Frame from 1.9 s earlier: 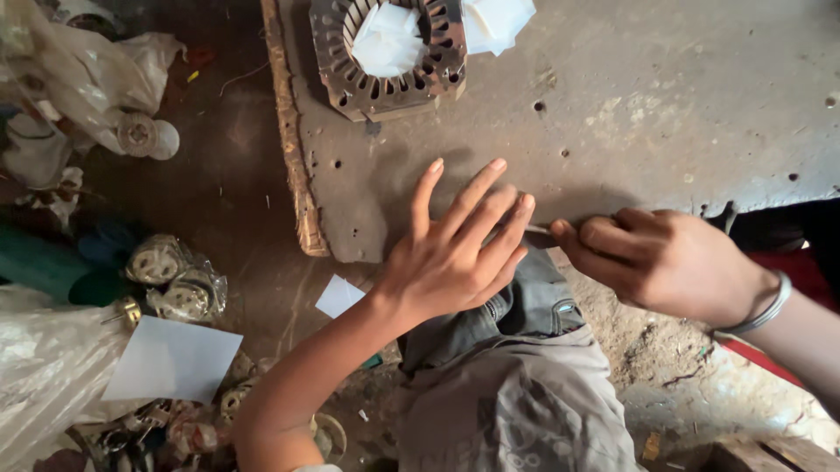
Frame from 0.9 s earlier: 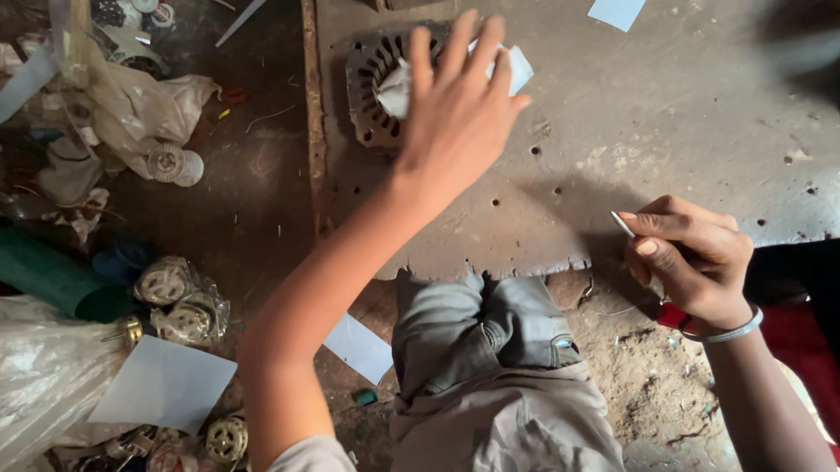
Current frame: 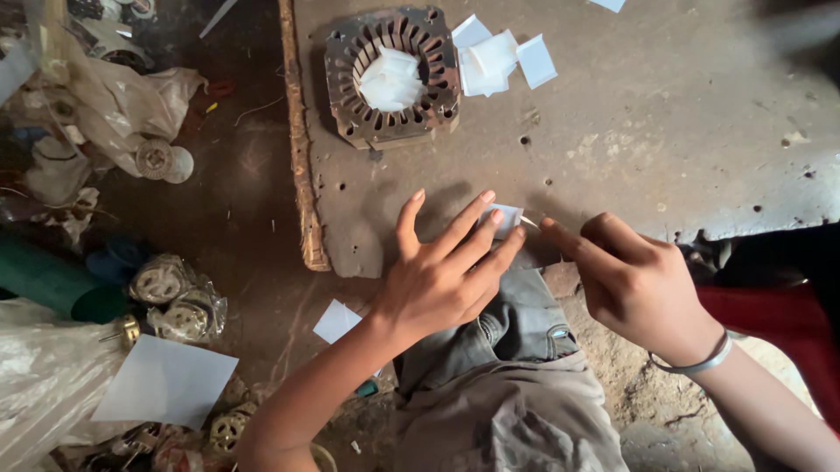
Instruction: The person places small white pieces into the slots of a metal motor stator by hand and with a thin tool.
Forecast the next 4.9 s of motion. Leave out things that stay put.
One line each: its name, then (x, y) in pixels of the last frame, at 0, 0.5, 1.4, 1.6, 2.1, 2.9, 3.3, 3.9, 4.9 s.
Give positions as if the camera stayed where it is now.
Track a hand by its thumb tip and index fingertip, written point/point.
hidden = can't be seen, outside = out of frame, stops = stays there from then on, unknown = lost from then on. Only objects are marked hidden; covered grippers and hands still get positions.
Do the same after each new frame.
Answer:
thin metal tool: (530, 222) (524, 245) (524, 216) (524, 207) (524, 218) (581, 218) (589, 232) (597, 227) (586, 225)
small white insulation piece: (504, 220) (496, 219) (487, 229) (486, 225) (497, 222) (425, 134) (398, 77) hidden hidden
small white insulation piece: (535, 60) (535, 60) (503, 88) (511, 76) (511, 76) (511, 76) (511, 76) (539, 132) (513, 109)
small white insulation piece: hidden hidden hidden hidden hidden hidden hidden (511, 111) (501, 221)
small stack of white insulation pieces: hidden hidden hidden hidden hidden hidden hidden (524, 74) (530, 56)
left hand: (501, 270)/(520, 232) (512, 270)/(510, 219) (471, 248)/(488, 226) (490, 277)/(498, 234) (491, 275)/(504, 241) (424, 164)/(444, 153) (365, 109)/(400, 75) (506, 173)/(524, 136) (478, 234)/(501, 218)
right hand: (593, 265)/(550, 222) (586, 276)/(541, 236) (546, 138)/(524, 99) (589, 250)/(540, 205) (589, 279)/(535, 221) (607, 236)/(588, 221) (612, 246)/(593, 227) (617, 240)/(599, 223) (606, 238)/(593, 219)

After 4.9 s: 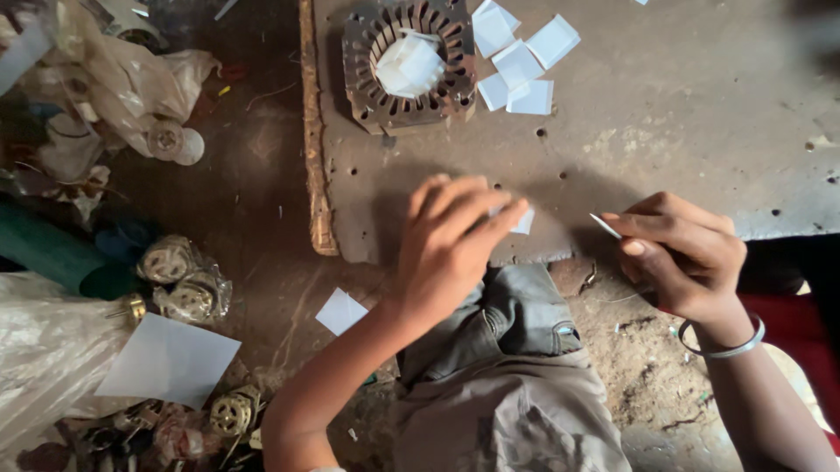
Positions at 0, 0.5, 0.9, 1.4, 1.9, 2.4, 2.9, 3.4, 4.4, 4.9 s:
thin metal tool: (605, 226) (545, 225) (547, 228) (540, 230) (532, 233) (534, 235) (639, 195) (623, 215) (544, 236) (543, 245)
small white insulation piece: (530, 97) (530, 97) (530, 97) (530, 97) (530, 97) (530, 97) (530, 97) (530, 97) (518, 219) (513, 220)
small white insulation piece: (517, 219) (518, 224) (514, 222) (509, 228) (506, 235) (502, 230) (481, 254) (430, 75) hidden hidden
left hand: (492, 231)/(517, 216) (528, 277)/(534, 236) (531, 282)/(534, 223) (486, 242)/(511, 238) (494, 278)/(518, 247) (516, 275)/(519, 229) (488, 273)/(501, 264) (420, 94)/(434, 68) (509, 268)/(529, 236) (530, 267)/(534, 217)
right hand: (625, 240)/(613, 220) (610, 275)/(560, 222) (611, 273)/(562, 227) (600, 319)/(547, 290) (601, 271)/(550, 227) (593, 271)/(548, 231) (631, 231)/(618, 217) (642, 233)/(626, 212) (614, 282)/(565, 228) (601, 269)/(564, 237)

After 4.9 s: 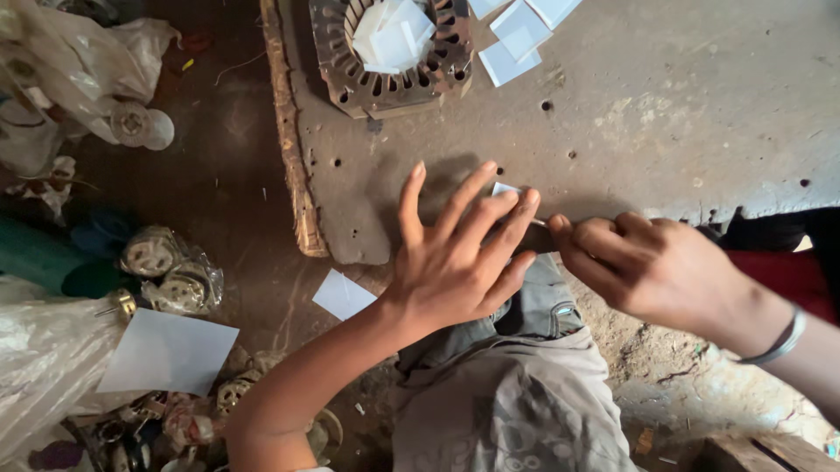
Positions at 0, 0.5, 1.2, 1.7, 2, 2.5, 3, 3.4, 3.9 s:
thin metal tool: (539, 223) (564, 262) (540, 222) (528, 240) (573, 207) (615, 203) (621, 197) (593, 202) (541, 205)
small white insulation piece: (507, 198) (502, 197) (511, 213) (501, 207) (502, 238) (396, 39) (402, 37) hidden hidden
small white insulation piece: (521, 30) (521, 30) (521, 30) (521, 30) (521, 30) (521, 30) (526, 47) (510, 205) (512, 208)
left hand: (526, 249)/(529, 195) (494, 226)/(505, 214) (494, 260)/(520, 228) (510, 255)/(521, 208) (492, 260)/(515, 241) (357, 48)/(377, 20) (522, 112)/(546, 61) (514, 253)/(523, 209) (502, 261)/(520, 221)
right hand: (601, 247)/(561, 214) (621, 295)/(573, 269) (616, 271)/(559, 221) (586, 248)/(555, 229) (625, 240)/(574, 233) (642, 220)/(621, 199) (644, 214)/(625, 194) (624, 220)/(606, 201) (615, 261)/(561, 209)

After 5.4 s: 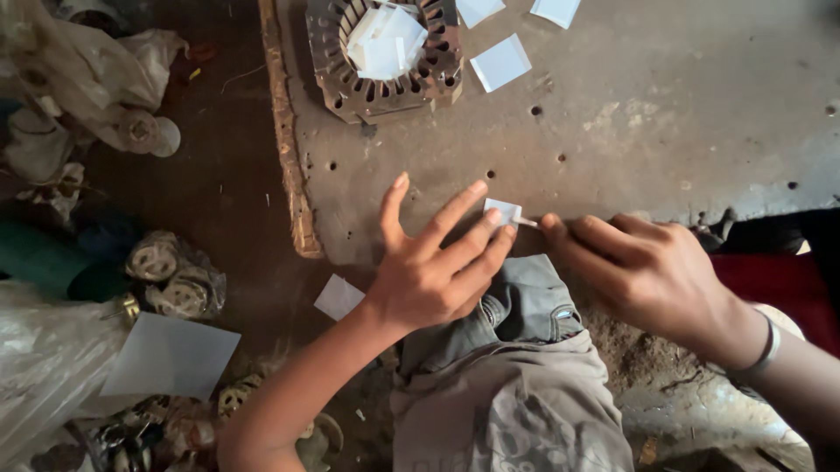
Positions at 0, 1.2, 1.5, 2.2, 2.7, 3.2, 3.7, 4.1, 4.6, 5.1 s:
thin metal tool: (528, 223) (618, 189) (621, 190) (545, 194) (536, 224) (532, 244) (552, 245) (527, 215) (522, 205) (518, 231)
small white insulation piece: (503, 214) (373, 34) hidden hidden hidden hidden hidden hidden hidden hidden
small white insulation piece: (500, 63) (500, 63) (497, 64) (502, 213) (511, 215) (498, 204) (484, 193) (499, 216) (495, 210) (486, 201)
left hand: (490, 256)/(506, 229) (368, 54)/(384, 35) (482, 108)/(487, 59) (508, 253)/(527, 216) (494, 266)/(514, 225) (518, 256)/(521, 208) (476, 219)/(485, 200) (493, 257)/(513, 228) (489, 251)/(502, 221) (501, 248)/(501, 198)
right hand: (575, 261)/(545, 221) (643, 208)/(623, 186) (643, 208)/(627, 187) (603, 231)/(564, 197) (612, 265)/(553, 217) (587, 244)/(559, 240) (615, 274)/(564, 249) (600, 258)/(549, 215) (582, 259)/(543, 208) (583, 251)/(542, 230)

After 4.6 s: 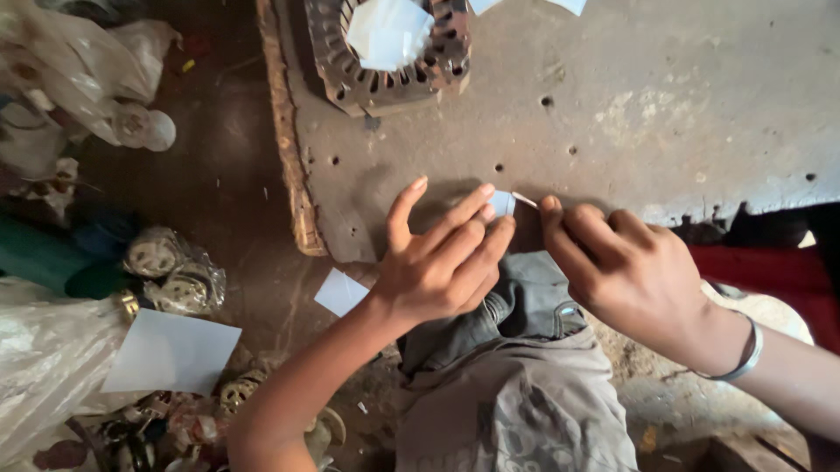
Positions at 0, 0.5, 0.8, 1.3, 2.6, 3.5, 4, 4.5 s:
thin metal tool: (526, 201) (521, 226) (624, 168) (624, 193) (536, 196) stops
small white insulation piece: (499, 205) (491, 196) (469, 214) (397, 17) hidden hidden hidden hidden
small white insulation piece: (483, 4) (483, 4) (483, 4) (483, 4) (510, 192) (509, 187) (485, 189) (506, 200)
left hand: (492, 247)/(506, 216) (504, 243)/(505, 193) (467, 223)/(488, 209) (376, 44)/(410, 12) (496, 236)/(521, 208) (516, 242)/(515, 187) (497, 216)/(501, 196) (489, 240)/(514, 218)
right hand: (586, 255)/(547, 203) (587, 248)/(546, 226) (636, 193)/(622, 172) (640, 208)/(631, 185) (595, 230)/(559, 192) (594, 237)/(556, 190) (569, 280)/(531, 258) (609, 238)/(561, 198)

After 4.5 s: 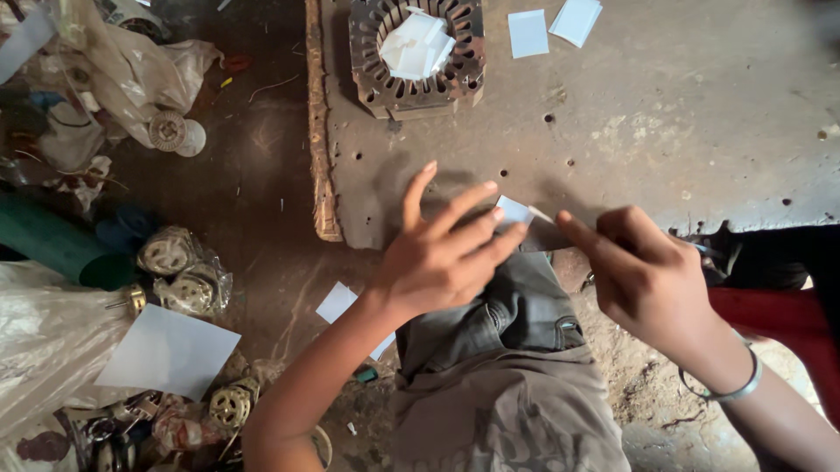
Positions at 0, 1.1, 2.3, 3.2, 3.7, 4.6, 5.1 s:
thin metal tool: (542, 215) (546, 230) (543, 220) (623, 211) (634, 211) (553, 204) (540, 221)
small white insulation piece: (513, 214) (520, 210) (517, 212) (420, 58) hidden hidden hidden
small white insulation piece: (528, 33) (528, 33) (528, 33) (528, 33) (528, 33) (517, 198) (516, 212)
left hand: (496, 254)/(521, 234) (504, 273)/(522, 237) (523, 265)/(526, 222) (422, 89)/(437, 75) (416, 43)/(450, 3) (508, 235)/(526, 210) (506, 257)/(524, 224)
right hand: (611, 259)/(566, 218) (620, 270)/(567, 227) (598, 264)/(566, 219) (646, 232)/(632, 215) (653, 230)/(639, 215) (615, 244)/(582, 200) (609, 270)/(555, 217)

